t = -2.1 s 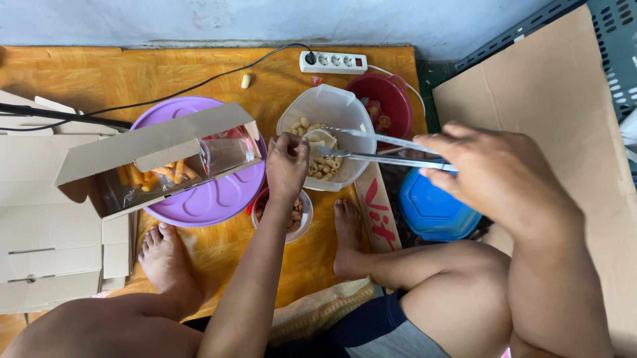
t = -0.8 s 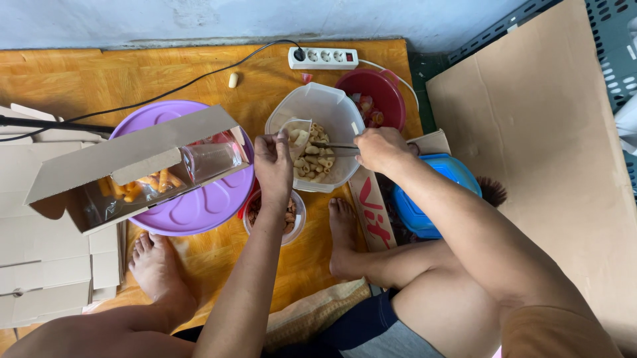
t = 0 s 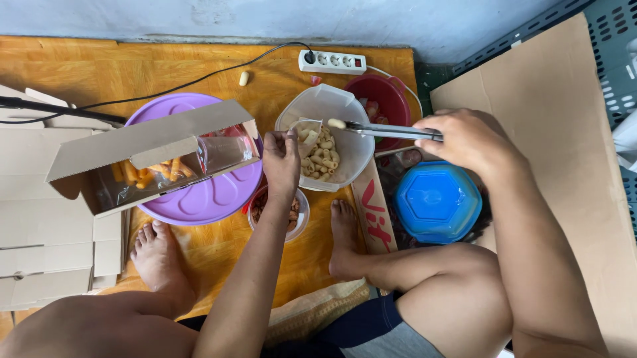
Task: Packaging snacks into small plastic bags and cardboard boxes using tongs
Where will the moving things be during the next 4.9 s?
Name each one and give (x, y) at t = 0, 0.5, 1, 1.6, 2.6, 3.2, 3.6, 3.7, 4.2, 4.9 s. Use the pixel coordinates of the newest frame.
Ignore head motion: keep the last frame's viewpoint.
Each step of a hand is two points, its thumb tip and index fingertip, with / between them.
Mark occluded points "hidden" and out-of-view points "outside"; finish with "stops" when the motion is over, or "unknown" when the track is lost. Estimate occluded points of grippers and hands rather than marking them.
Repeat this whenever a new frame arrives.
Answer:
metal tongs: (386, 130) (381, 143) (392, 117) (337, 47) outside (417, 33) (347, 43) (338, 42) stops
small plastic bag of pale macaroni snacks: (308, 136) (308, 140) (313, 142) (355, 162) (359, 159) (293, 186) (269, 217) (269, 216) (253, 207) (239, 254)
left hand: (290, 131)/(289, 139) (293, 132)/(293, 138) (295, 133)/(294, 140) (326, 131)/(326, 138) (394, 161)/(369, 133) (273, 143)/(281, 167) (258, 173)/(272, 179) (256, 171)/(271, 176) (226, 169)/(244, 183) (204, 213)/(203, 219)
right hand: (420, 142)/(415, 130) (427, 160)/(417, 135) (437, 146)/(435, 112) (364, 131)/(375, 123) (405, 100)/(428, 101) (356, 124)/(381, 123) (308, 160)/(331, 157) (305, 156)/(328, 150) (300, 145)/(323, 138) (310, 143)/(332, 141)

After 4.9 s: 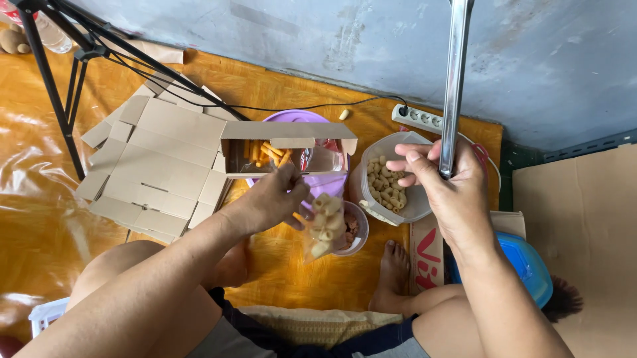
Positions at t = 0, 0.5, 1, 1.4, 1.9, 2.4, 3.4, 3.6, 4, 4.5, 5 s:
metal tongs: (454, 85) (445, 96) (436, 97) (424, 93) (431, 96) (439, 98) (563, 100) (603, 113) outside outside outside
small plastic bag of pale macaroni snacks: (324, 225) (262, 171) (266, 177) (265, 159) (254, 155) stops
left hand: (311, 185)/(307, 191) (252, 165)/(246, 168) (277, 205)/(277, 197) (287, 195)/(284, 191) (296, 191)/(281, 164) (298, 187)/(279, 162) (299, 188)/(285, 166) (303, 192)/(297, 165) (329, 226)/(324, 198) (254, 160)/(253, 134) (283, 279)/(262, 212)
right hand: (410, 152)/(427, 156) (413, 166)/(427, 169) (408, 170)/(422, 174) (403, 173)/(417, 176) (408, 172)/(421, 175) (414, 172)/(428, 176) (522, 148)/(523, 163) (594, 138)/(557, 140) outside outside/(636, 304) outside

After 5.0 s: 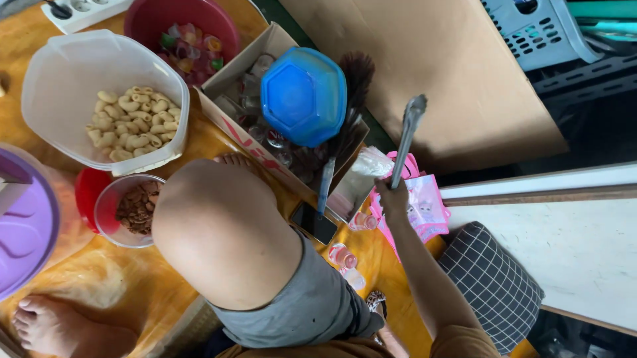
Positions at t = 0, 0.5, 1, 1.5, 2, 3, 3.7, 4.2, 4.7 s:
metal tongs: (405, 142) (364, 172) (365, 174) (410, 165) (407, 159) (428, 159) outside outside outside
small clear zip bag for brown snacks: hidden hidden hidden hidden hidden (374, 174) outside outside outside
left hand: (149, 313)/(31, 306) (148, 320)/(32, 300) (146, 318)/(34, 302) (56, 299)/(31, 308) (41, 297)/(24, 306) (96, 317)/(30, 310) outside outside outside
right hand: (377, 182)/(386, 184) (345, 206)/(354, 202) (351, 205)/(357, 205) (376, 195)/(386, 198) (378, 192)/(383, 194) (383, 188)/(393, 193) (42, 190)/(85, 165) outside outside/(8, 175)

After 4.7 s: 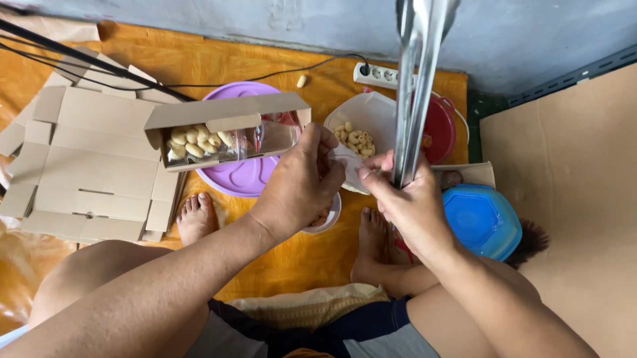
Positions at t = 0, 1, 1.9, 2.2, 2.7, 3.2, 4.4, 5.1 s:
metal tongs: (415, 89) (426, 198) (338, 223) (339, 223) (341, 221) (343, 219) (427, 201) (393, 216)
small clear zip bag for brown snacks: (348, 167) (314, 202) (313, 211) (314, 212) (313, 208) (313, 205) (306, 196) (309, 193)
left hand: (342, 169)/(331, 150) (292, 192)/(295, 192) (290, 209)/(289, 194) (292, 213)/(291, 194) (294, 210)/(289, 191) (290, 205)/(288, 190) (282, 202)/(279, 188) (297, 196)/(285, 185)
right hand: (363, 173)/(383, 168) (463, 228)/(459, 204) (370, 232)/(366, 217) (369, 231)/(364, 214) (369, 229)/(369, 221) (369, 229)/(369, 221) (476, 232)/(472, 205) (455, 251)/(438, 212)

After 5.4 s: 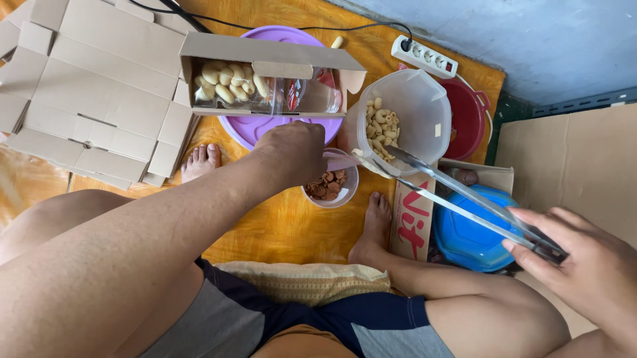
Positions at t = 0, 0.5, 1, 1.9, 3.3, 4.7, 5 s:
metal tongs: (463, 202) (372, 195) (360, 190) (384, 191) (433, 213) (358, 199) (354, 199)
small clear zip bag for brown snacks: (340, 161) (347, 165) (349, 174) (343, 171) (344, 167) (349, 182) (349, 183)
left hand: (319, 163)/(313, 145) (322, 158)/(319, 154) (330, 178)/(323, 161) (320, 173)/(317, 157) (326, 167)/(329, 157) (329, 176)/(326, 167) (328, 184)/(325, 169)
right hand: (512, 246)/(512, 210) (397, 215)/(396, 199) (385, 199)/(383, 191) (418, 205)/(414, 193) (496, 257)/(477, 217) (389, 212)/(382, 198) (379, 205)/(379, 201)

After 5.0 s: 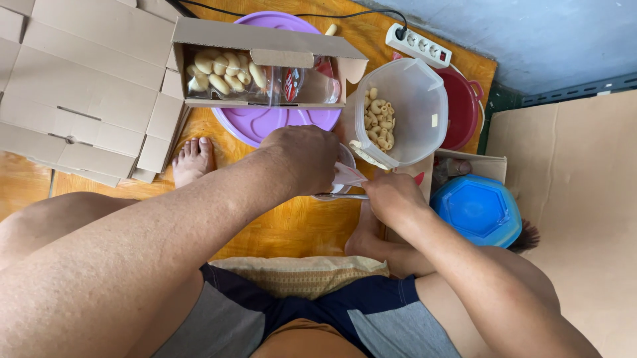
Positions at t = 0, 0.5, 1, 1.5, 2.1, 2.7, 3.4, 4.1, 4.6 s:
metal tongs: (350, 191) (352, 188) (354, 186) (391, 185) (451, 179) (470, 192) (452, 193) (495, 69) (546, 53)
small clear zip bag for brown snacks: (347, 175) (348, 175) (347, 170) (341, 153) (342, 146) (338, 151) (340, 155) (410, 151) (420, 106)
left hand: (326, 176)/(323, 161) (326, 169)/(323, 158) (324, 173)/(321, 158) (349, 130)/(340, 145) (345, 122)/(325, 136) (335, 146)/(324, 144) (332, 151)/(319, 146) (429, 104)/(419, 121) (421, 80)/(407, 81)
right hand: (376, 196)/(375, 192) (377, 196)/(377, 193) (382, 196)/(381, 191) (426, 200)/(417, 185) (497, 213)/(483, 187) (525, 237)/(514, 198) (501, 234)/(492, 192) (448, 145)/(448, 145) (469, 98)/(475, 104)

